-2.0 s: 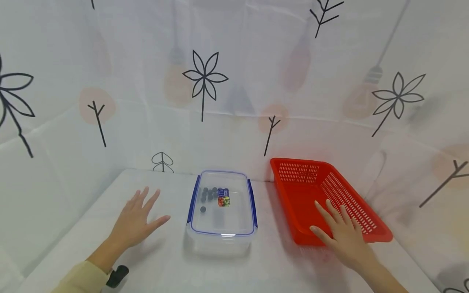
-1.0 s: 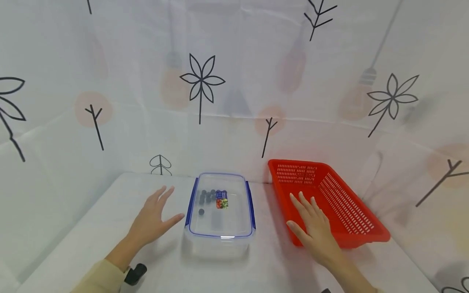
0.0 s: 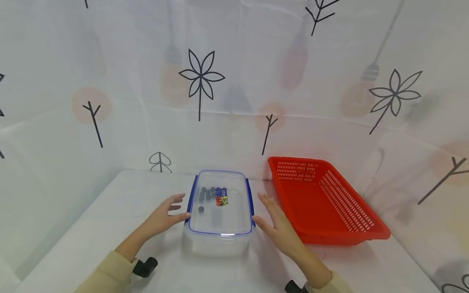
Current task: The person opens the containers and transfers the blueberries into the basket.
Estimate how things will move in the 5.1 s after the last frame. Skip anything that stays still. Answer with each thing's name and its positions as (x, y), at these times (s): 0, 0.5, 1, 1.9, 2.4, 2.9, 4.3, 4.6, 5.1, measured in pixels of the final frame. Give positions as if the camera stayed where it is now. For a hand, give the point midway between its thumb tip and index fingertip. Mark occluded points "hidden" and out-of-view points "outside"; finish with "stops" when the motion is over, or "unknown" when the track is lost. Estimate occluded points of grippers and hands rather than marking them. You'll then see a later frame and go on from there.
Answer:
left hand: (193, 204) (197, 206) (195, 205) (194, 206) (189, 210) (191, 209) (201, 212) stops
right hand: (262, 206) (257, 207) (253, 211) (254, 211) (253, 212) (253, 211) (259, 208) stops

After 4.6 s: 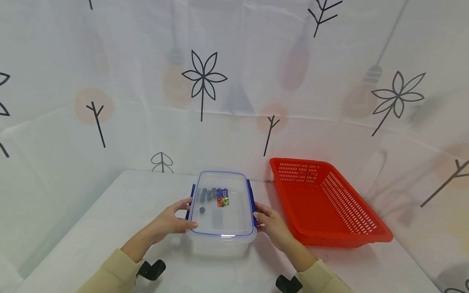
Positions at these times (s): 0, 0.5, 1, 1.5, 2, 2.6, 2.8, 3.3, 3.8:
right hand: (260, 208) (259, 207) (264, 212) (263, 212) (255, 222) stops

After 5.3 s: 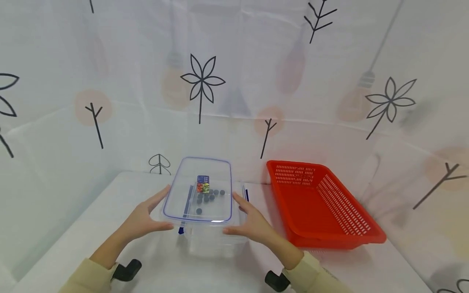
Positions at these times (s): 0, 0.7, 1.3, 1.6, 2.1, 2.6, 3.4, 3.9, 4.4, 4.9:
clear plastic lid with blue rim: (202, 187) (183, 189) (167, 190) (161, 190) (152, 189) (142, 189) (132, 201) (133, 210) (134, 215) (134, 217)
left hand: (178, 206) (157, 208) (137, 211) (130, 211) (118, 210) (106, 209) (94, 218) (97, 227) (100, 238) (104, 232)
right hand: (234, 211) (214, 214) (198, 215) (192, 214) (180, 214) (169, 215) (155, 226) (154, 237) stops

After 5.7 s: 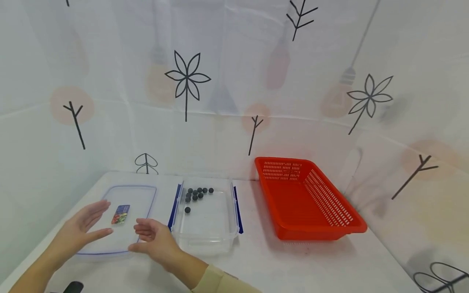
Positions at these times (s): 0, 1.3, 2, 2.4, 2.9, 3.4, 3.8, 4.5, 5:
left hand: (114, 215) (171, 201) (185, 209) stops
right hand: (137, 234) (184, 227) (205, 230) (221, 230) (238, 215) (237, 205) (234, 198) (229, 190) (222, 185)

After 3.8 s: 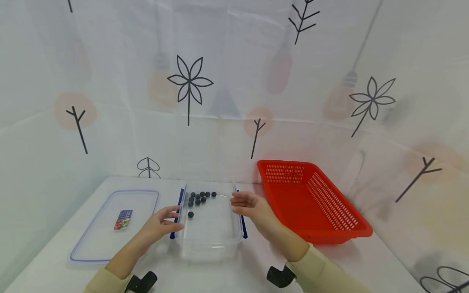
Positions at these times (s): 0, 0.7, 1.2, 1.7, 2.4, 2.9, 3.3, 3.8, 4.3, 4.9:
blueberry: (191, 215) (191, 215) (191, 215) (191, 215) (191, 215) (191, 215) (191, 215) (191, 215) (190, 216) (187, 205)
right hand: (238, 203) (233, 194) (226, 189) (220, 183) (208, 189) (200, 203) (198, 209) (199, 214) (197, 217) (194, 208)

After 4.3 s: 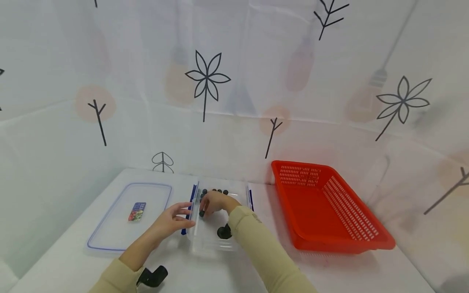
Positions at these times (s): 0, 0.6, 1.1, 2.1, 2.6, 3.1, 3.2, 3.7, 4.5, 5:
blueberry: (202, 213) (199, 203) (207, 193) (255, 180) (282, 180) (301, 179) (304, 179) (308, 184) (303, 207) (303, 207)
right hand: (209, 214) (206, 206) (213, 195) (261, 182) (289, 182) (308, 181) (311, 181) (315, 186) (315, 195) (316, 183)

